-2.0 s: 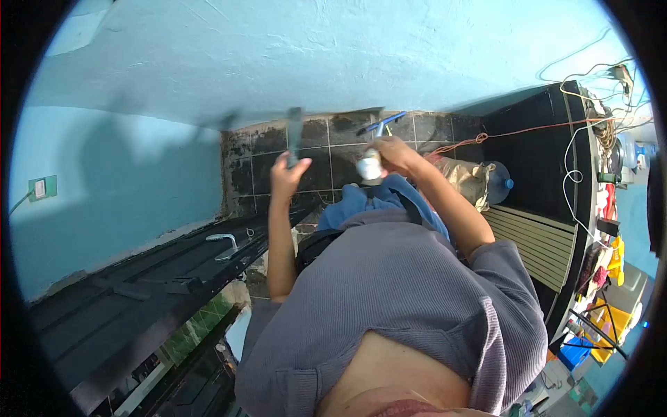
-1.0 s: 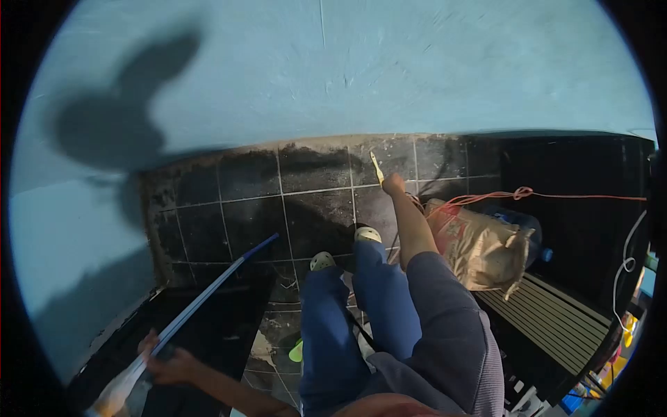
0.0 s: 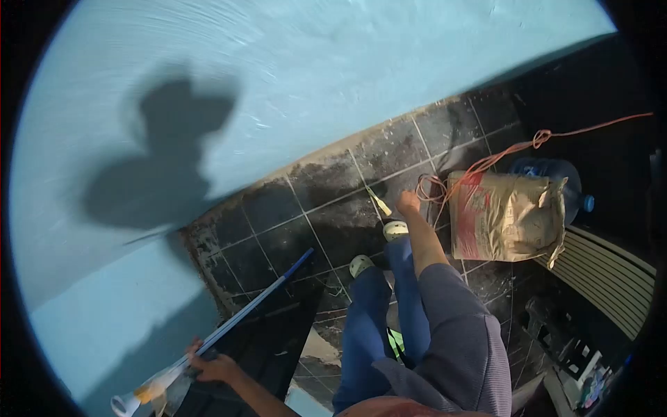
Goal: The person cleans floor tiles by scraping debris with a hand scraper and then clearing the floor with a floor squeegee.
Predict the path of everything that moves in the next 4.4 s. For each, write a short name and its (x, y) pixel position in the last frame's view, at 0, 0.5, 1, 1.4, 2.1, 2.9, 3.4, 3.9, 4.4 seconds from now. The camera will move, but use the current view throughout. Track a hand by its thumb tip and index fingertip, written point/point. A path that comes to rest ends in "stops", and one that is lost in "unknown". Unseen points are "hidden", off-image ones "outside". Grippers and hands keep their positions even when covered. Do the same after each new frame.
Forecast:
metal hand scraper: (177, 391) (207, 351) (184, 344) (196, 353) outside outside outside outside outside
blue long-handled floor squeegee: (231, 322) (255, 298) (241, 316) (285, 377) outside hidden (619, 277) (491, 268) (478, 356)
small yellow brush: (380, 203) (369, 200) (436, 216) hidden hidden hidden hidden hidden hidden
left hand: (190, 351)/(200, 348) (187, 351)/(196, 346) (205, 326)/(208, 323) (261, 375)/(254, 369) outside outside outside outside outside
right hand: (398, 198)/(405, 192) (382, 203)/(384, 201) (435, 236)/(443, 230) unknown

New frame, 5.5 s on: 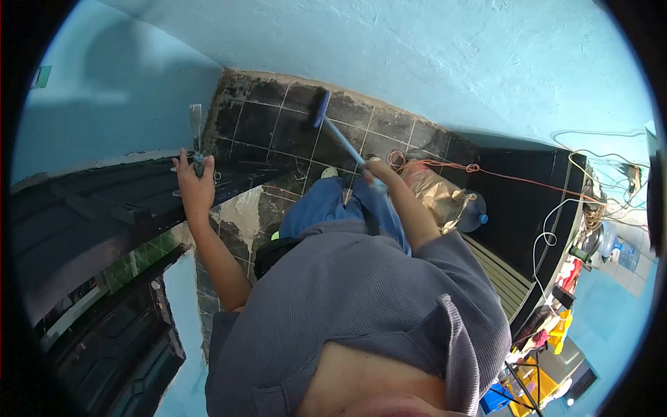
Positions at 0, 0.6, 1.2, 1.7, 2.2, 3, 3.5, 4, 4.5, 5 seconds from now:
metal hand scraper: (197, 139) (226, 139) (232, 149) (238, 149) (261, 160) (266, 275) (233, 332) (238, 321) (243, 308) (243, 302)
blue long-handled floor squeegee: (349, 147) (378, 151) (386, 176) (386, 169) (362, 158) (387, 163) (390, 157) (375, 173) (370, 174) (384, 176)
green long-handled dustpan: hidden hidden hidden hidden hidden (272, 270) (276, 258) (272, 255) (271, 256) (292, 245)
left hand: (210, 154)/(198, 158) (233, 159)/(223, 159) (235, 172)/(225, 166) (242, 170)/(232, 164) (252, 181)/(245, 173) (272, 280)/(264, 277) (248, 328)/(243, 324) (257, 310)/(255, 312) (254, 325)/(254, 321) (249, 299)/(254, 302)
right hand: (362, 165)/(363, 173) (405, 193)/(403, 189) (416, 205)/(414, 201) (409, 195)/(407, 189) (391, 198)/(388, 194) (416, 169)/(416, 176) (413, 161)/(414, 169) (396, 188)/(396, 191) (392, 190)/(392, 194) (408, 206)/(404, 201)

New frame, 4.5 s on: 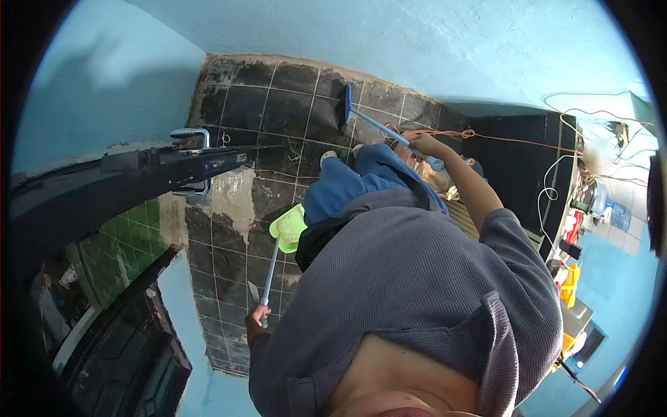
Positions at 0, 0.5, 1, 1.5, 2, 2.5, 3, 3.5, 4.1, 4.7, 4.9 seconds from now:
metal hand scraper: (256, 299) (258, 290) (275, 243) (296, 196) (303, 141) (333, 99) (327, 86) (292, 88) (287, 83) (277, 86) (276, 84)
blue long-handled floor squeegee: (388, 131) (404, 132) (418, 135) (404, 114) (423, 112) (446, 105) (418, 129) (431, 117) (386, 126) (414, 137) (388, 133)
green long-handled dustpan: (281, 236) (306, 218) (335, 180) (355, 147) (367, 123) (368, 110) (355, 106) (345, 104) (320, 96) (315, 99) (317, 101)
left hand: (271, 317)/(270, 313) (266, 285)/(270, 289) (295, 247)/(296, 252) (310, 199)/(311, 209) (317, 144)/(322, 159) (344, 102)/(345, 114) (340, 88)/(334, 95) (307, 89)/(309, 102) (299, 84)/(297, 95) (288, 87)/(292, 97) (289, 85)/(286, 95)
right hand: (411, 146)/(412, 151) (431, 160)/(425, 156) (436, 154)/(433, 154) (427, 135)/(426, 137) (442, 131)/(440, 130) (464, 135)/(462, 131) (438, 157)/(436, 156) (454, 160)/(449, 152) (400, 147)/(401, 149) (424, 160)/(423, 164) (397, 151)/(398, 154)

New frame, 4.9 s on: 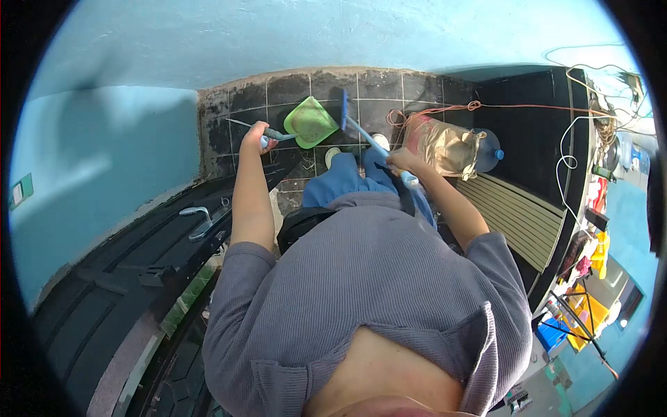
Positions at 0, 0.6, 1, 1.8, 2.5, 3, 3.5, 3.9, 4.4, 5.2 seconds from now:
metal hand scraper: (256, 128) (258, 133) (242, 138) (234, 147) (227, 153) (227, 148) (229, 148) (229, 150) (232, 149) (268, 140)
blue long-handled floor squeegee: (375, 146) (373, 125) (369, 151) (369, 144) (353, 146) (364, 114) (340, 150) (352, 127) (343, 159) (436, 203)
green long-handled dustpan: (300, 129) (301, 135) (301, 138) (288, 150) (275, 150) (278, 147) (274, 148) (277, 148) (284, 151) (349, 139)
left hand: (268, 125)/(270, 134) (268, 129)/(273, 140) (254, 131)/(254, 136) (243, 144)/(246, 152) (236, 154)/(239, 161) (236, 148)/(241, 154) (233, 146)/(237, 153) (236, 148)/(241, 154) (243, 145)/(247, 153) (286, 132)/(293, 148)
right hand: (387, 162)/(390, 165) (385, 144)/(385, 141) (395, 173)/(393, 170) (374, 155)/(378, 164) (367, 159)/(368, 164) (383, 138)/(385, 138) (373, 162)/(370, 159) (370, 151)/(371, 148) (363, 175)/(364, 175) (438, 213)/(429, 216)

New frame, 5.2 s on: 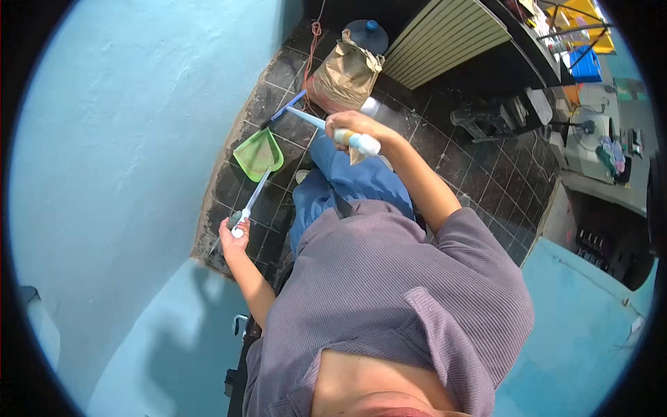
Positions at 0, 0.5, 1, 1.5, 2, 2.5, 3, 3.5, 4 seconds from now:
metal hand scraper: (225, 234) (223, 213) (241, 193) (265, 171) (327, 189) (427, 307) (439, 305) (435, 295) (461, 277)
blue long-handled floor squeegee: (321, 124) (454, 88) (491, 129) (488, 176) (501, 195) (510, 196) (506, 207) (499, 214) (512, 199)
green long-handled dustpan: (263, 167) (290, 138) (331, 125) (380, 115) (424, 138) (468, 196) (450, 223) (438, 220) (472, 233)
left hand: (226, 217)/(245, 217) (229, 198)/(247, 204) (254, 183)/(261, 195) (286, 170)/(290, 189) (353, 201)/(346, 212) (440, 302)/(434, 299) (435, 307)/(430, 304) (431, 306)/(426, 306) (472, 272)/(468, 273)
right hand: (332, 127)/(333, 137) (518, 78)/(469, 81) (525, 128)/(503, 132) (521, 192)/(501, 187) (529, 202)/(516, 198) (527, 190)/(520, 193) (518, 202)/(513, 203) (507, 209)/(502, 208) (519, 195)/(508, 190)

